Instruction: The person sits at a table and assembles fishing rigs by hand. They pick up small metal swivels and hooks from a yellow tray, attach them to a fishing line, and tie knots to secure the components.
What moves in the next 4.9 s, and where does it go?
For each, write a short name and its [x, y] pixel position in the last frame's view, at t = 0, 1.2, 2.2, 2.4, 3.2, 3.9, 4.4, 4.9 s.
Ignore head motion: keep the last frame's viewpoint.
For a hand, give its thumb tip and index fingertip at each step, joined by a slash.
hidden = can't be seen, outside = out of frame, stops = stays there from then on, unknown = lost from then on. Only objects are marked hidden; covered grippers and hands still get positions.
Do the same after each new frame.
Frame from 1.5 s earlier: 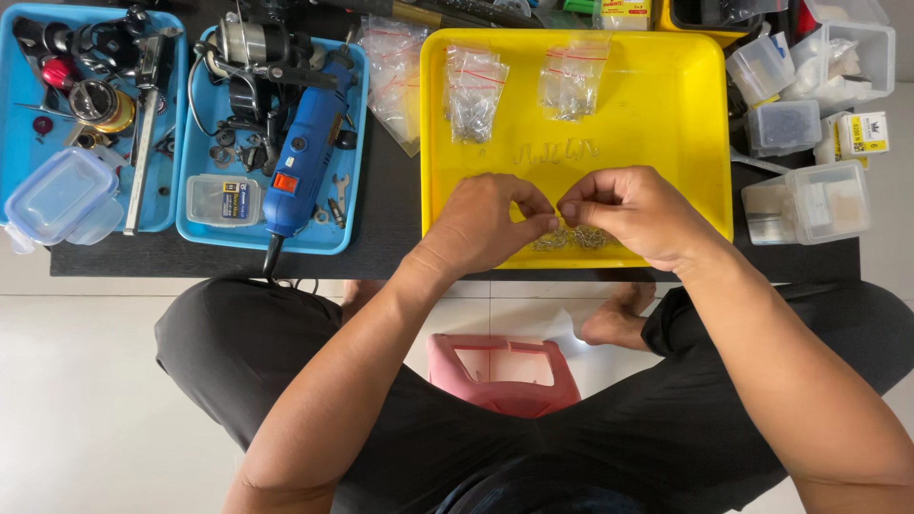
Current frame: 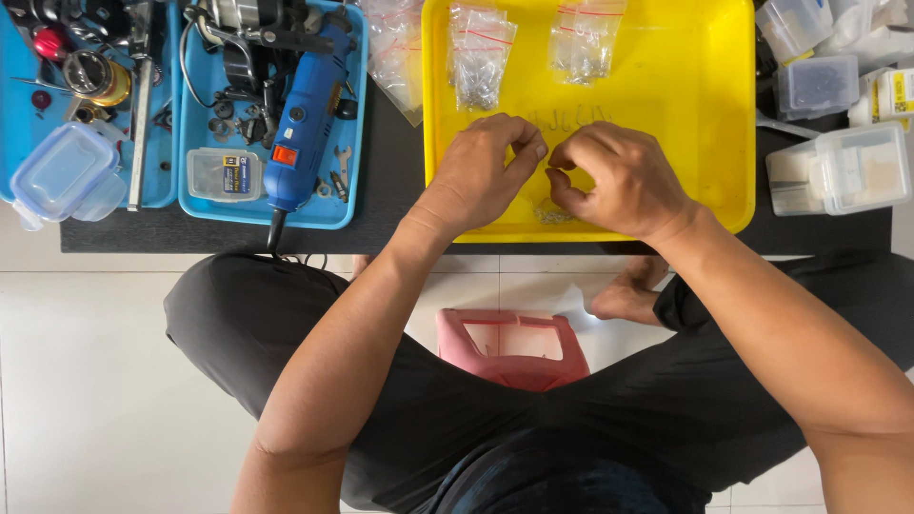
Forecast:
small metal fishing hook: hidden hidden hidden hidden hidden [570, 196] [572, 200] [621, 144]
small metal fishing hook: hidden hidden hidden hidden hidden hidden [563, 198] [547, 174]
left hand: [539, 145]/[538, 148] [518, 128]/[521, 120] [520, 132]/[520, 122] [520, 135]/[520, 123] [519, 172]/[527, 158] [558, 191]/[556, 185] [558, 188]/[557, 189] [538, 172]/[540, 169]
right hand: [550, 171]/[557, 165] [558, 157]/[550, 162] [533, 180]/[547, 186] [543, 188]/[555, 196] [565, 198]/[569, 200] [574, 196]/[579, 196] [577, 203]/[583, 203] [626, 146]/[631, 140]

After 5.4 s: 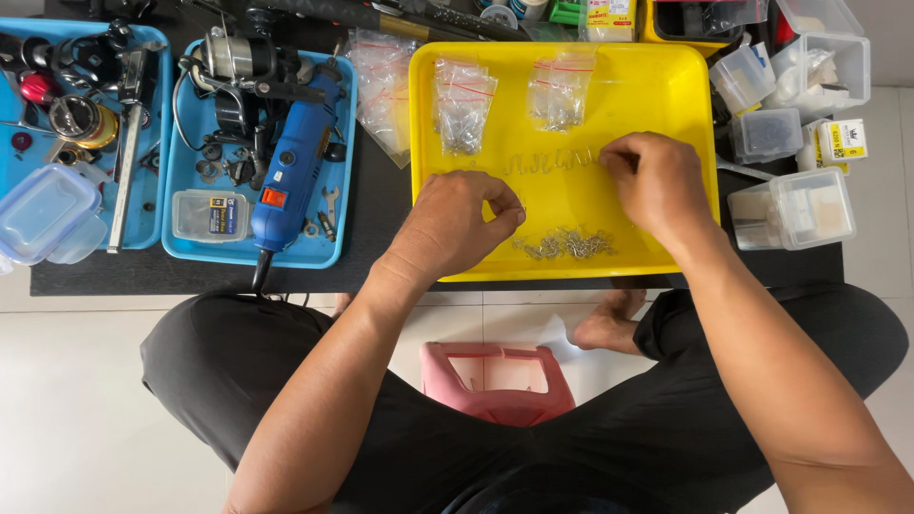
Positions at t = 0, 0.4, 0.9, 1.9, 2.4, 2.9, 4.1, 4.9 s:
small metal fishing hook: [594, 157] [590, 155] [586, 155] [587, 158] [587, 159] [596, 166] [603, 165] [624, 175]
small metal fishing hook: [523, 214] [520, 213] [515, 201] [513, 196] [513, 196] [521, 204] [520, 186] [523, 187]
left hand: [516, 215]/[513, 207] [515, 211]/[510, 203] [512, 202]/[506, 194] [502, 196]/[495, 186] [504, 198]/[497, 190] [516, 201]/[512, 194] [506, 180]/[509, 173] [511, 181]/[509, 175]
right hand: [607, 156]/[607, 152] [601, 151]/[588, 136] [597, 157]/[586, 141] [566, 186]/[548, 180] [594, 192]/[574, 175] [605, 182]/[601, 173] [616, 166]/[614, 165] [630, 179]/[641, 182]

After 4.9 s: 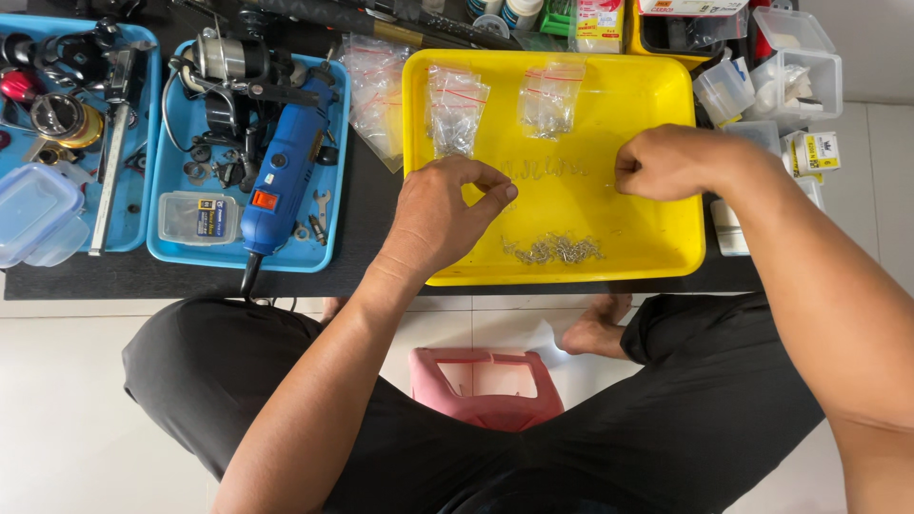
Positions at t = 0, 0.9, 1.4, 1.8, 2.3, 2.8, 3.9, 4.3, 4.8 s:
small metal fishing hook: [613, 183] [591, 163] [590, 167] [590, 167] hidden hidden hidden hidden hidden
small metal fishing hook: [516, 193] [517, 195] [516, 191] [505, 179] [541, 197] [540, 198] [516, 203] [525, 206] [525, 206]
left hand: [505, 187]/[502, 181] [512, 191]/[505, 186] [511, 187]/[502, 183] [494, 174]/[493, 169] [539, 206]/[544, 206] [537, 205]/[538, 205] [490, 178]/[490, 176] [495, 196]/[494, 192] [502, 209]/[500, 204]
right hand: [618, 187]/[629, 189] [594, 162]/[604, 171] [624, 239]/[616, 228] [580, 211]/[584, 213] [544, 184]/[536, 192] [549, 190]/[539, 192] [528, 193]/[518, 192] [568, 245]/[564, 232] [574, 253]/[571, 250]

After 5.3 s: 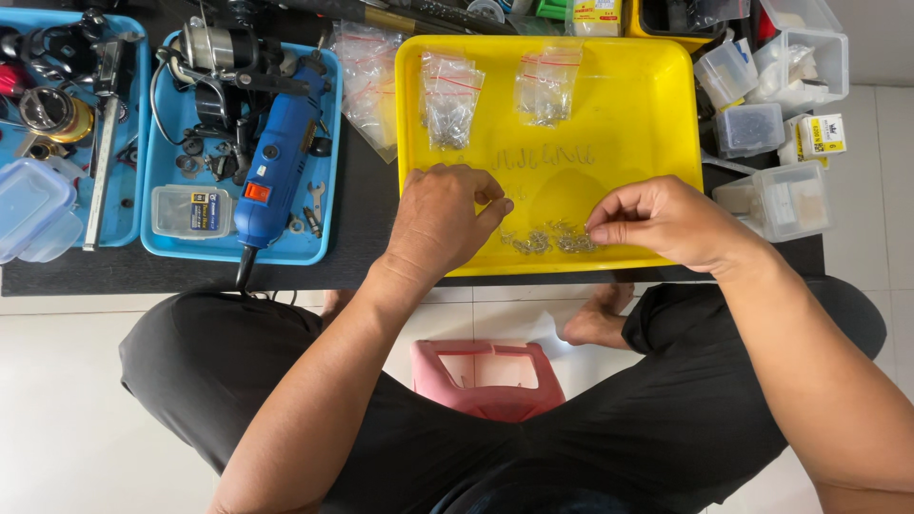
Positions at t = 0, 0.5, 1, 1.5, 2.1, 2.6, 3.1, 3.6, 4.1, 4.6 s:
small metal fishing hook: hidden hidden hidden hidden hidden hidden [561, 224] [563, 226] [555, 224] [619, 145]
left hand: [503, 202]/[497, 193] [566, 237]/[569, 217] [541, 229]/[550, 214] [496, 207]/[508, 196] [504, 232]/[511, 227] [525, 223]/[525, 226] [541, 237]/[552, 224] [552, 237]/[557, 233] [549, 235]/[555, 229] [542, 229]/[544, 225]
right hand: [592, 238]/[589, 233] [585, 234]/[580, 225] [565, 233]/[558, 220] [562, 214]/[554, 208] [556, 226]/[549, 213] [568, 231]/[564, 231] [569, 226]/[565, 231] [568, 224]/[569, 223] [561, 219]/[560, 216] [630, 143]/[621, 139]

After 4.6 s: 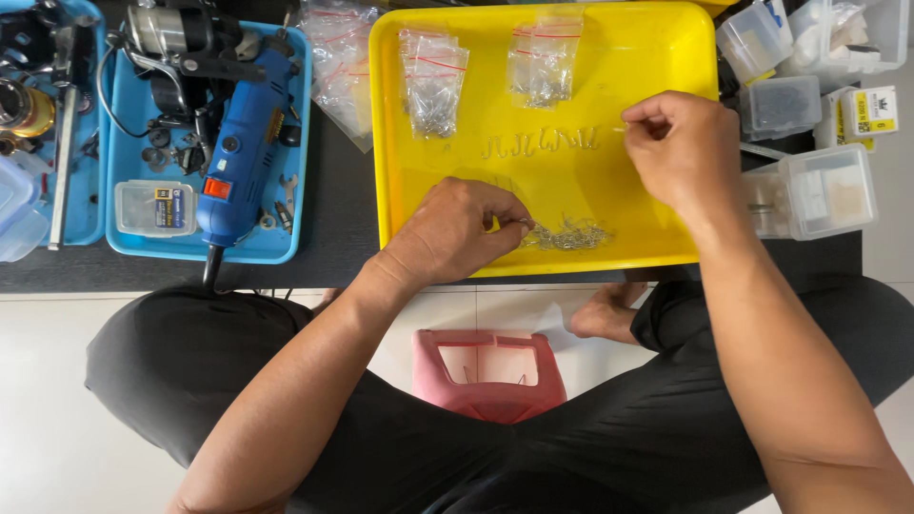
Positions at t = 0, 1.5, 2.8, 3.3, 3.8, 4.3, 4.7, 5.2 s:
small metal fishing hook: [620, 128] [643, 121] hidden hidden hidden hidden hidden hidden
small metal fishing hook: hidden hidden [531, 212] [569, 156] [596, 142] [596, 142] hidden hidden
small metal fishing hook: hidden hidden hidden hidden hidden hidden [517, 183] [547, 200]
left hand: [525, 227]/[530, 222] [519, 221]/[523, 217] [518, 220]/[526, 210] [476, 174]/[482, 167] [469, 165]/[469, 155] [477, 170]/[482, 167] [514, 198]/[520, 195] [499, 187]/[513, 173]
right hand: [632, 126]/[623, 121] [664, 120]/[657, 106] [538, 215]/[535, 213] [569, 166]/[574, 165] [597, 172]/[606, 168] [618, 216]/[620, 219] [522, 193]/[506, 172] [557, 197]/[551, 187]

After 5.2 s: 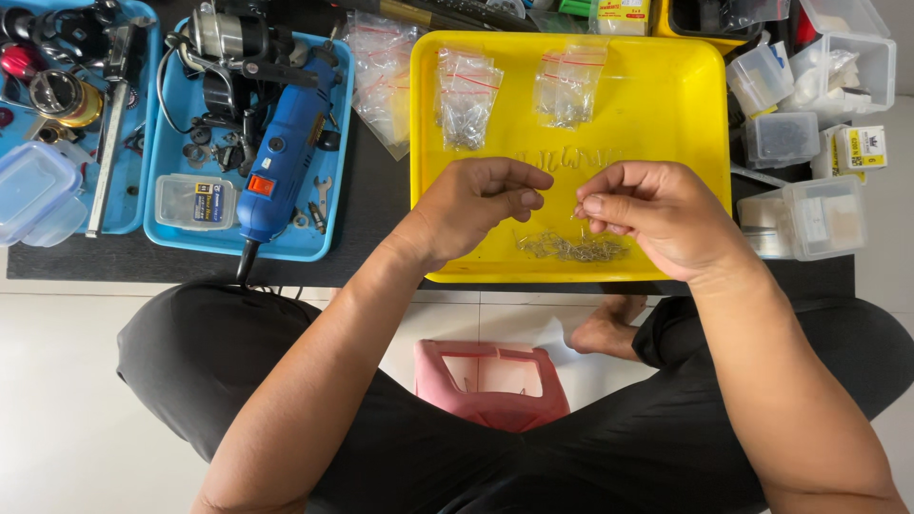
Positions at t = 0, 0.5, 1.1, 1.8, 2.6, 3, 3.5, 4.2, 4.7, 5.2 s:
small metal fishing hook: [577, 211] [578, 226] [557, 206] [561, 192] hidden hidden hidden hidden hidden hidden
left hand: [533, 197]/[545, 185] [543, 197]/[544, 173] [551, 202]/[553, 172] [506, 155]/[512, 135] [552, 206]/[545, 199] [557, 196]/[555, 192] [528, 179]/[527, 172] [523, 174]/[523, 170] [520, 205]/[527, 200] [524, 221]/[526, 218]
right hand: [586, 209]/[580, 200] [588, 233]/[580, 225] [567, 220]/[556, 191] [574, 191]/[567, 188] [569, 199]/[565, 196] [579, 188]/[571, 182] [569, 186]/[570, 207] [574, 193]/[561, 200] [560, 227]/[557, 229] [553, 229]/[559, 235]

